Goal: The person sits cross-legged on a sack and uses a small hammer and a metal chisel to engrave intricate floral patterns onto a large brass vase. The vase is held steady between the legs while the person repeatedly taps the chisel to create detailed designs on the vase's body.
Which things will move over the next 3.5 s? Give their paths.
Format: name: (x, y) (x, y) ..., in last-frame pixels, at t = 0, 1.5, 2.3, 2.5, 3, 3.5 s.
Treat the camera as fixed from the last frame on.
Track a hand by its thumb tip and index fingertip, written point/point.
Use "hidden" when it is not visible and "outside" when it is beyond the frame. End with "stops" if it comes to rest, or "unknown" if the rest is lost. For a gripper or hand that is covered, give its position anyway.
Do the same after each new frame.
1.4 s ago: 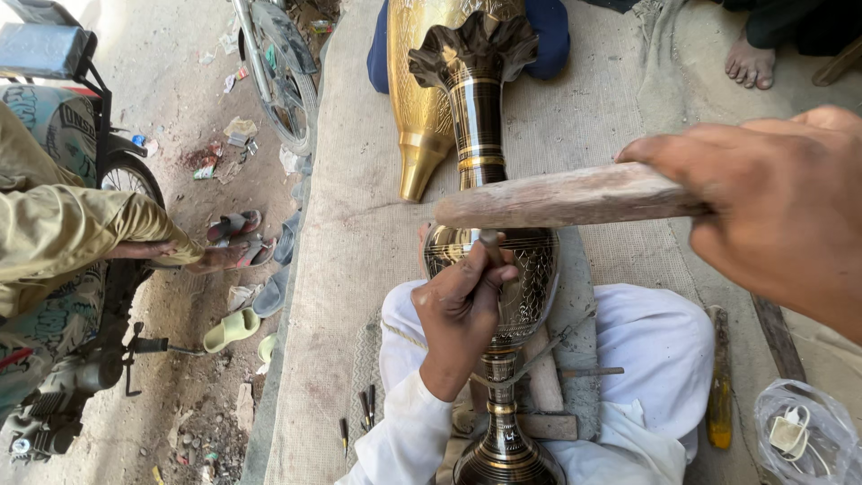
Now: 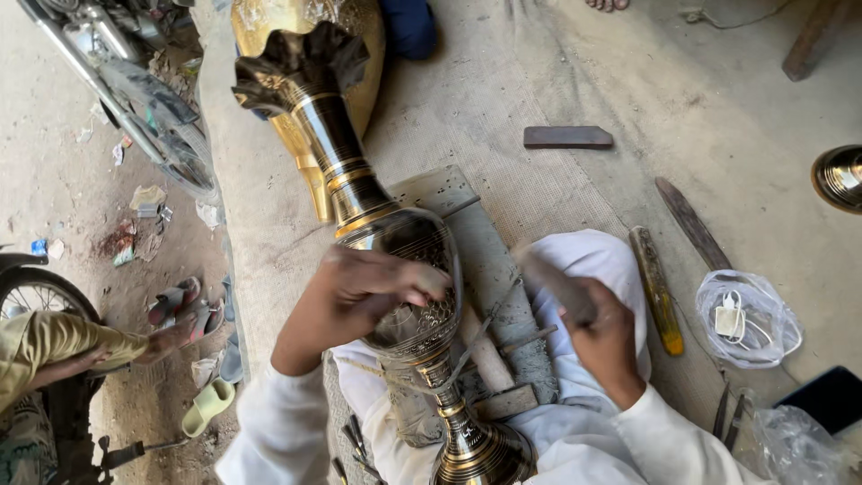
wooden mallet stick: (562, 287) (567, 141) (587, 175) stops
metal chisel: (428, 287) (376, 243) (376, 248) (373, 249) (386, 238) (398, 227)
dark rectangular sharpening stone: (567, 137) (557, 174) (565, 186) (566, 186) (563, 187) (525, 198)
left hand: (405, 290)/(438, 273) (402, 257)/(393, 234) (403, 262)/(389, 231) (401, 261)/(387, 230) (410, 254)/(398, 227) (415, 243)/(399, 217)
right hand: (560, 308)/(574, 282) (542, 161)/(583, 114) (562, 193)/(598, 169) (570, 200)/(621, 170) (544, 207)/(578, 174) (512, 217)/(549, 194)

